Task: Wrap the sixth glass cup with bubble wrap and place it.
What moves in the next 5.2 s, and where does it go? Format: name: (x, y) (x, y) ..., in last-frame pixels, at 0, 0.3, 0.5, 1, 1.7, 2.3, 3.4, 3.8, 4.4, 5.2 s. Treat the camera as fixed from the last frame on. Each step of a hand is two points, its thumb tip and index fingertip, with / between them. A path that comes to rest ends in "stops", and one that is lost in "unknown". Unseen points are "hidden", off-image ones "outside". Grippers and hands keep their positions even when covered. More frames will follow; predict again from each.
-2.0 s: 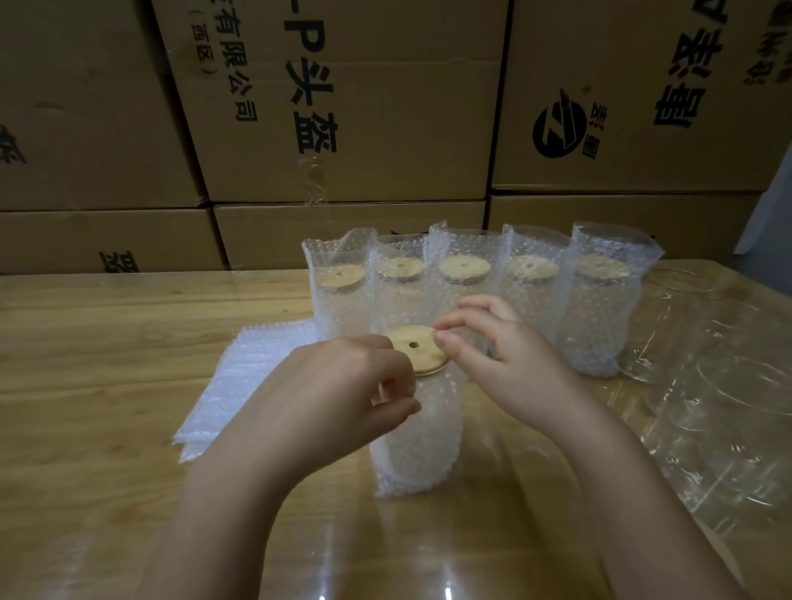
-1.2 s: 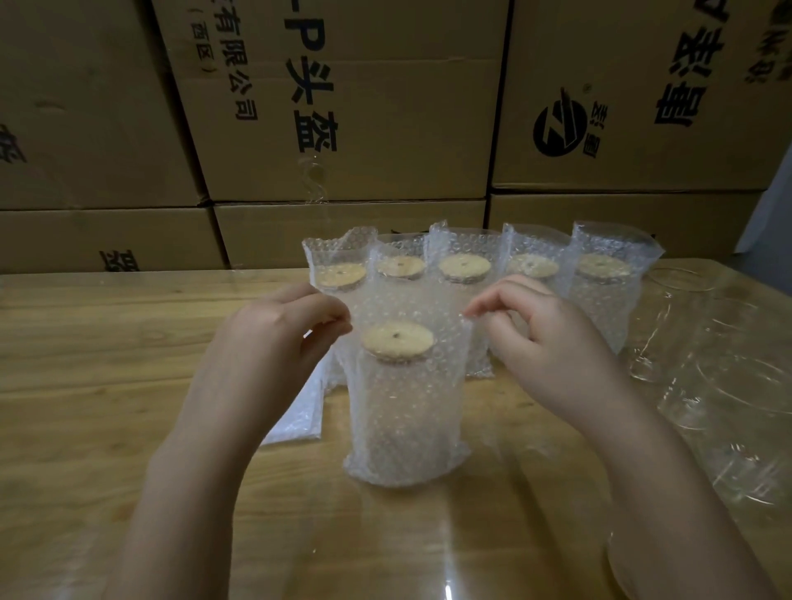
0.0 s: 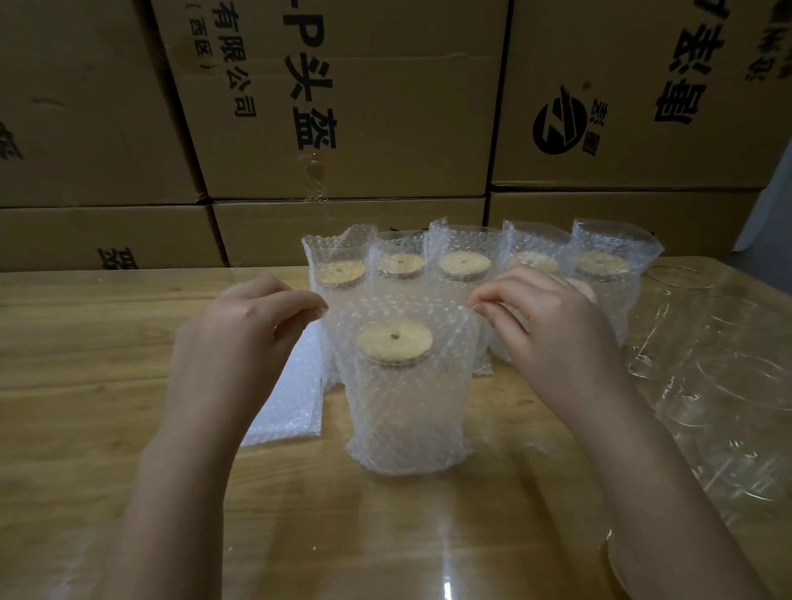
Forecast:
bubble-wrapped glass cup with wooden lid: (403, 393) (404, 394) (402, 396) (402, 398) (391, 383) (344, 357) stops
left hand: (312, 314)/(319, 313) (316, 314)/(322, 312) (318, 319)/(327, 321) (369, 437)/(366, 328) (400, 392)/(383, 324) (365, 350)/(319, 308) (359, 412)/(332, 349) (367, 405)/(331, 345) (401, 429)/(399, 418) (285, 408)/(299, 402)
right hand: (478, 306)/(469, 308) (477, 313)/(468, 318) (474, 318)/(466, 321) (448, 412)/(441, 325) (411, 365)/(410, 340) (399, 406)/(389, 401) (386, 420)/(372, 387) (386, 419)/(371, 390) (394, 413)/(409, 444) (408, 451)/(419, 471)

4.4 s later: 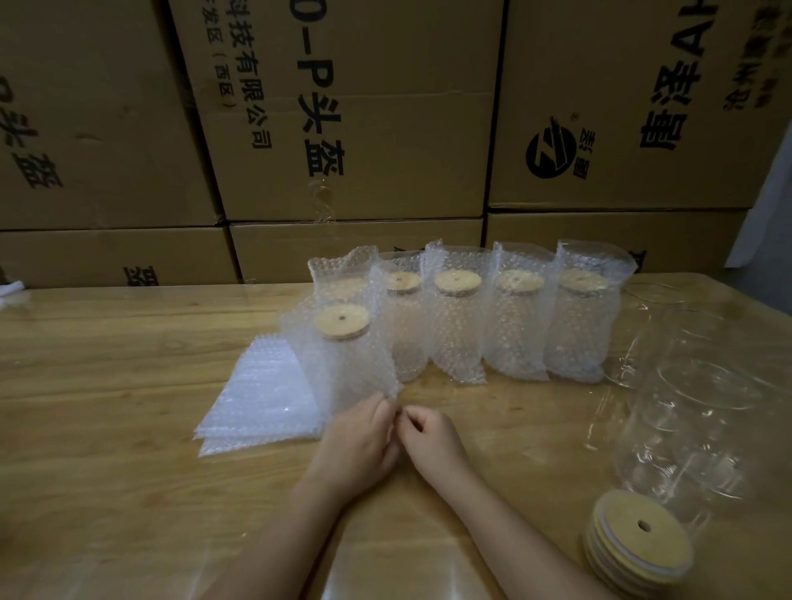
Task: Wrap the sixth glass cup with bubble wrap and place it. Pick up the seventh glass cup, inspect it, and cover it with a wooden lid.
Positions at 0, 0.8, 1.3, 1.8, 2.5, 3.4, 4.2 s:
clear glass cup: (683, 432) (683, 432) (683, 432) (617, 401) (427, 417) (427, 429) (413, 413)
left hand: (397, 430)/(396, 421) (293, 411)/(306, 405) (303, 425)/(302, 405) (346, 450)/(343, 467) (392, 397)/(385, 390) (387, 412)/(384, 393) (340, 399)/(366, 392)
right hand: (392, 417)/(405, 444) (403, 451)/(414, 469) (464, 411)/(460, 401) (581, 370)/(560, 371) (460, 398)/(480, 371) (480, 393)/(466, 374) (494, 397)/(455, 394)

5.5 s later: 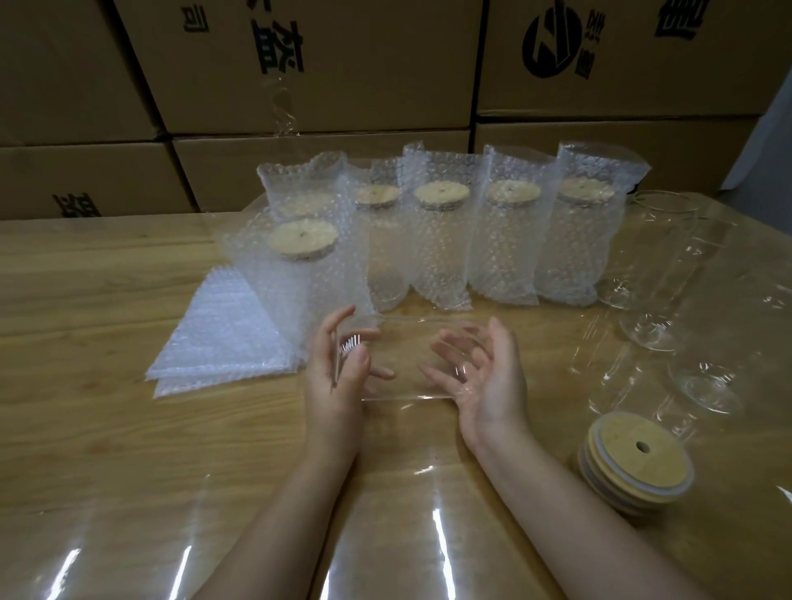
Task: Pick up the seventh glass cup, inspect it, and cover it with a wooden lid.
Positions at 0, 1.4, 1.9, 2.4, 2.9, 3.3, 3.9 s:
clear glass cup: (411, 359) (427, 346) (488, 362) (454, 352) (439, 349) (392, 355) (408, 357)
left hand: (366, 341)/(354, 304) (359, 322)/(400, 328) (452, 389)/(437, 321) (451, 376)/(450, 319) (458, 364)/(466, 305) (378, 310)/(364, 280) (387, 315)/(380, 285)
right hand: (485, 320)/(457, 325) (511, 309)/(482, 302) (564, 328)/(517, 312) (499, 306)/(476, 295) (471, 311)/(481, 278) (400, 364)/(394, 305) (432, 345)/(439, 284)

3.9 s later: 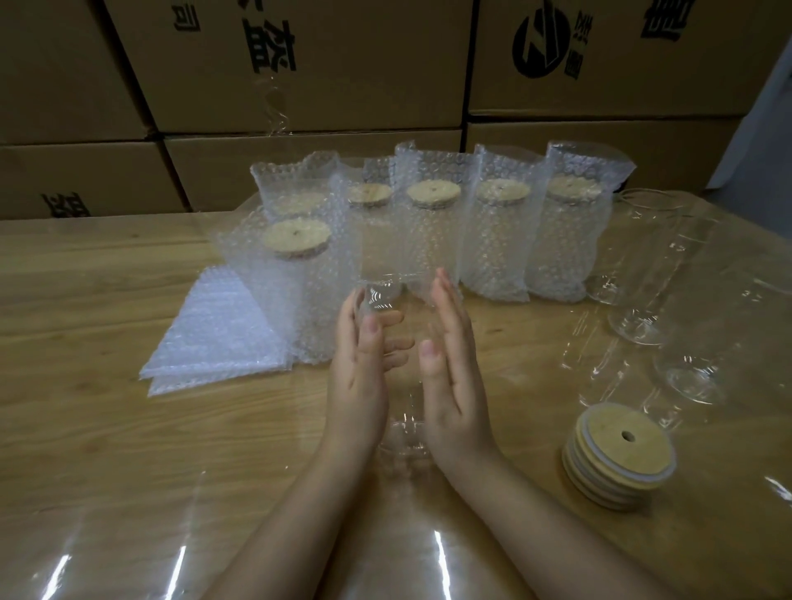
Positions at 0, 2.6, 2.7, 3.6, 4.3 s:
clear glass cup: (401, 353) (431, 316) (427, 316) (420, 328) (422, 332)
round wooden lid with hole: (627, 437) (627, 437) (640, 441) (422, 223) (418, 265)
left hand: (380, 311)/(373, 283) (619, 469)/(618, 414) (627, 504)/(626, 448) (415, 231)/(420, 232) (406, 258)/(414, 236)
right hand: (424, 340)/(431, 281) (396, 365)/(456, 290) (400, 366)/(458, 293) (386, 359)/(454, 287) (385, 366)/(443, 296)

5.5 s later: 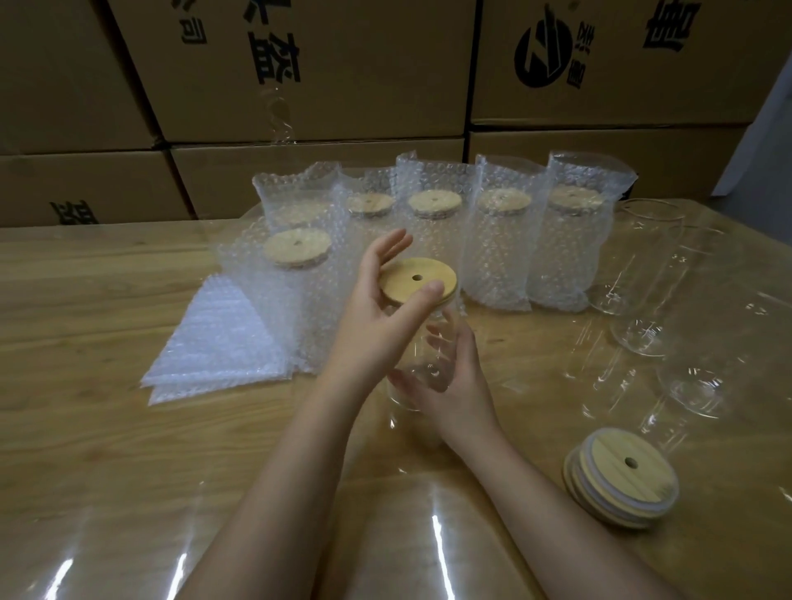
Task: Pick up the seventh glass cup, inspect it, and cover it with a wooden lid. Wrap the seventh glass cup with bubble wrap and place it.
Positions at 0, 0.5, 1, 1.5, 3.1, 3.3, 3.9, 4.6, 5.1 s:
round wooden lid with hole: (417, 280) (419, 279) (418, 278) (417, 279) (406, 267) stops
bubble wrap bag: (218, 334) (218, 334) (218, 334) (218, 334) (303, 233) (376, 283) (362, 276) (402, 331) (384, 297)
left hand: (445, 286)/(413, 231) (453, 299)/(417, 248) (374, 317)/(422, 326) (211, 306)/(209, 318) (125, 139)/(126, 151) (242, 222)/(247, 222) (210, 208)/(232, 258) (393, 248)/(407, 290) (330, 256)/(333, 240)
right hand: (387, 373)/(438, 307) (386, 378)/(438, 304) (391, 380)/(439, 311) (385, 381)/(435, 308) (399, 208)/(390, 200) (452, 238)/(466, 251) (448, 205)/(426, 178) (393, 259)/(391, 258) (425, 241)/(438, 241)

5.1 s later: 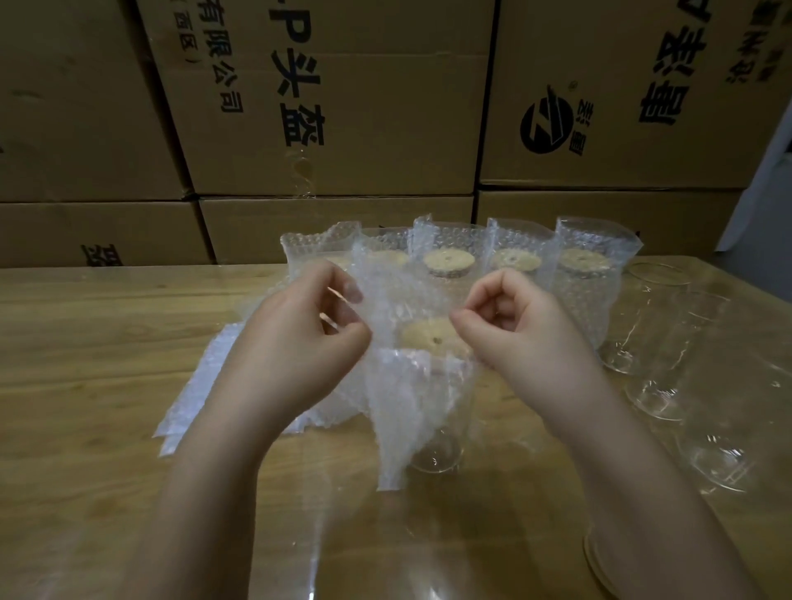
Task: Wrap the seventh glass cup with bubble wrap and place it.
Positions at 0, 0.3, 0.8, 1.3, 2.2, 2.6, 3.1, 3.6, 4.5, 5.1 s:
clear glass cup: (434, 414) (434, 414) (434, 414) (434, 414) (434, 414) (434, 414) (434, 414) (434, 414) (435, 409) (526, 285)
round wooden lid with hole: (436, 339) (436, 339) (436, 339) (436, 339) hidden hidden hidden hidden (436, 342) (564, 232)
bubble wrap bag: (408, 365) (405, 340) (415, 313) (424, 373) (420, 312) (438, 315) (466, 318) (502, 323) (369, 346) (381, 347)
left hand: (355, 320)/(359, 306) (399, 288)/(365, 254) (356, 299)/(362, 271) (416, 312)/(402, 335) (415, 261)/(410, 273) unknown
right hand: (446, 309)/(459, 311) (430, 302)/(445, 299) (498, 273)/(492, 215) (449, 287)/(454, 223) (426, 304)/(404, 289) unknown

